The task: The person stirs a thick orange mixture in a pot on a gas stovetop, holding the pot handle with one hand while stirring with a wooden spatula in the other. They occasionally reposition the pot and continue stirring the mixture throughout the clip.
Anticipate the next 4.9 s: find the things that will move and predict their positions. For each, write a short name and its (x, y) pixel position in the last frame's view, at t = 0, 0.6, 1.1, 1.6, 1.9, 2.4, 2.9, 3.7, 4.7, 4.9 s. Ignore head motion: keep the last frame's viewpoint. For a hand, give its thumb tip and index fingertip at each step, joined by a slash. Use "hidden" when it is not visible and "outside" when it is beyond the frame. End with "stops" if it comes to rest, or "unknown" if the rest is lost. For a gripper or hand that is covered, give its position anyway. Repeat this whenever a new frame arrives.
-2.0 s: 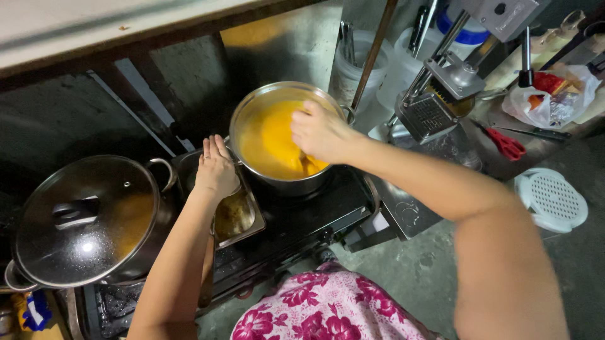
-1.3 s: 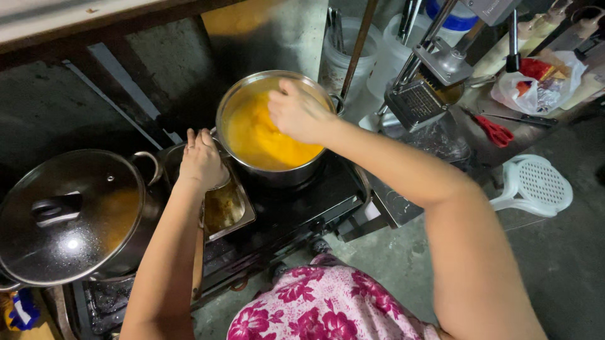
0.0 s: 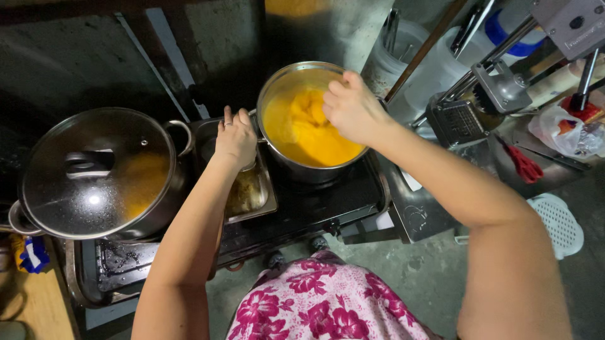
wooden spatula: hidden (330, 115) (370, 71) (418, 109) (402, 79) (368, 60) (427, 99) (401, 63) (402, 128) (377, 105)
left hand: (247, 140)/(240, 108) (246, 126)/(235, 100) (282, 117)/(272, 91) (285, 121)/(274, 92) (281, 113)/(270, 91) (283, 118)/(271, 95) (285, 124)/(274, 96) (290, 125)/(278, 97) stops
right hand: (336, 117)/(335, 115) (340, 101)/(342, 101) (380, 67)/(378, 63) (428, 100)/(424, 98) (407, 68)/(407, 65) (385, 59)/(382, 54) (434, 96)/(439, 86) (410, 53)/(418, 41) (407, 120)/(416, 110) (383, 94)/(394, 85)

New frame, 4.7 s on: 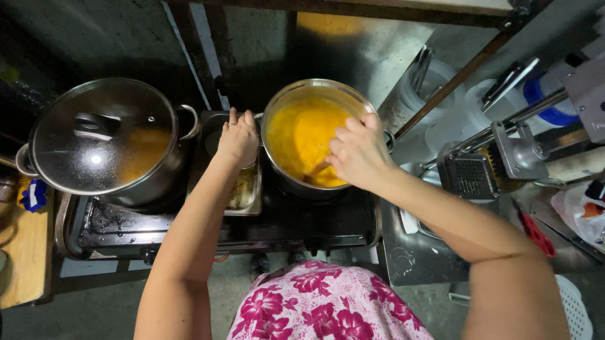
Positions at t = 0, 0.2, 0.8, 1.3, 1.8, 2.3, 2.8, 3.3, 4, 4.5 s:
wooden spatula: (322, 167) (313, 140) (357, 110) (300, 148) (338, 161) (305, 115) (358, 168) (323, 132) (336, 146) (346, 157)
right hand: (329, 161)/(338, 154) (320, 132)/(331, 127) (372, 97)/(378, 91) (306, 140)/(309, 136) (345, 152)/(346, 151) (314, 108)/(316, 108) (372, 167)/(366, 163) (330, 119)/(331, 117) (355, 154)/(357, 151) (356, 144)/(358, 144)

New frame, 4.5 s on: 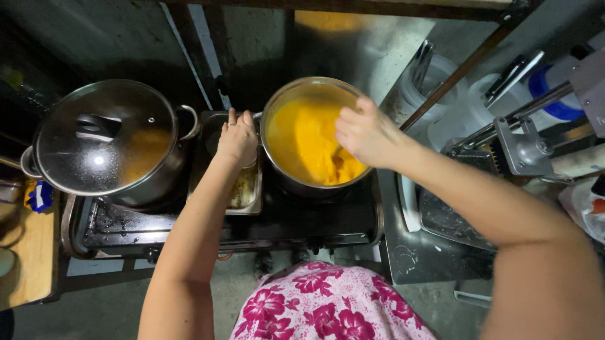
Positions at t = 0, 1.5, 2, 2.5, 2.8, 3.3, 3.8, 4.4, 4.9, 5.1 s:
wooden spatula: (338, 155) (322, 112) (363, 120) (348, 171) (343, 147) (345, 105) (330, 103) (319, 158) (296, 111) (327, 98)
left hand: (250, 139)/(246, 114) (247, 127)/(244, 108) (249, 133)/(245, 110) (269, 144)/(263, 100) (344, 156)/(346, 123) (264, 155)/(264, 130) (241, 159)/(242, 132) (235, 155)/(236, 126) (232, 149)/(234, 123) (229, 151)/(232, 123)
right hand: (348, 142)/(350, 142) (330, 104)/(331, 104) (371, 119)/(372, 111) (360, 171)/(354, 162) (340, 152)/(349, 136) (345, 104)/(351, 82) (346, 77)/(377, 64) (319, 151)/(341, 133) (300, 97)/(319, 85) (334, 83)/(369, 62)

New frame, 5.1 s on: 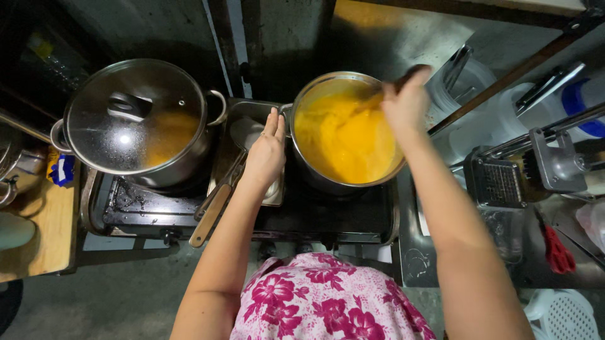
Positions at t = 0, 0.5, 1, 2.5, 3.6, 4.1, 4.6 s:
wooden spatula: (377, 97) (350, 101) (388, 163) (373, 143) (394, 162) (367, 103) (400, 150)
right hand: (387, 82)/(428, 63) (353, 87)/(382, 70) (390, 160)/(410, 142) (377, 138)/(396, 123) (398, 154)/(419, 139) (367, 98)/(384, 87) (400, 147)/(419, 133)

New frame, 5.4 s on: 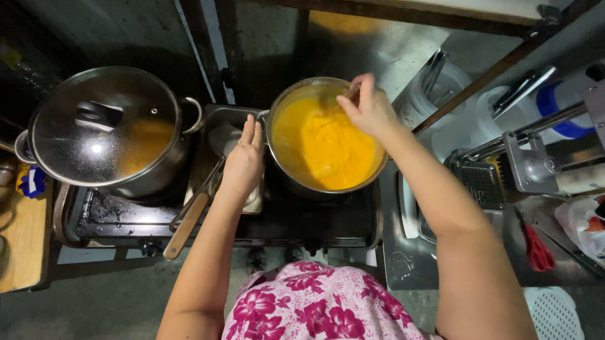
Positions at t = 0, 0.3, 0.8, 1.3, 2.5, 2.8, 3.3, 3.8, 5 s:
wooden spatula: (342, 98) (375, 121) (347, 167) (346, 103) (307, 135) (345, 112) (345, 110) (316, 158) (323, 146)
left hand: (252, 152)/(255, 122) (252, 156)/(256, 126) (248, 154)/(251, 124) (242, 156)/(246, 124) (240, 161)/(245, 129) (242, 161)/(245, 130) (241, 160)/(243, 129) (243, 160)/(247, 128) (245, 156)/(249, 123)
right hand: (340, 98)/(358, 83) (375, 112)/(394, 96) (350, 156)/(373, 144) (352, 90)/(391, 75) (314, 114)/(335, 105) (354, 94)/(380, 90) (357, 88)/(397, 79) (318, 146)/(337, 131) (325, 143)/(342, 129)

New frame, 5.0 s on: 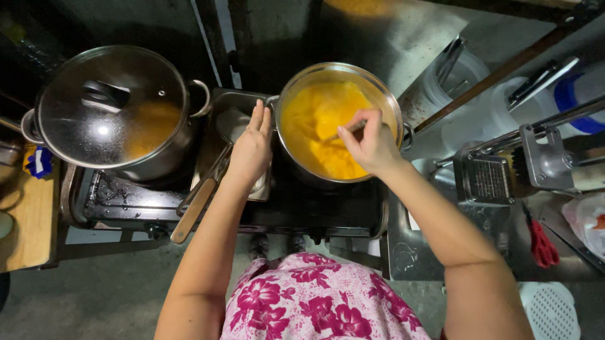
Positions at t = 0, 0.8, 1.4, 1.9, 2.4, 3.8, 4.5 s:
wooden spatula: (339, 133) (343, 128) (355, 140) (357, 151) (339, 99) (353, 108) (371, 134)
right hand: (341, 131)/(359, 117) (340, 118)/(356, 105) (358, 136)/(378, 121) (363, 145)/(382, 130) (342, 91)/(359, 81) (358, 101)/(375, 88) (379, 124)/(397, 108)

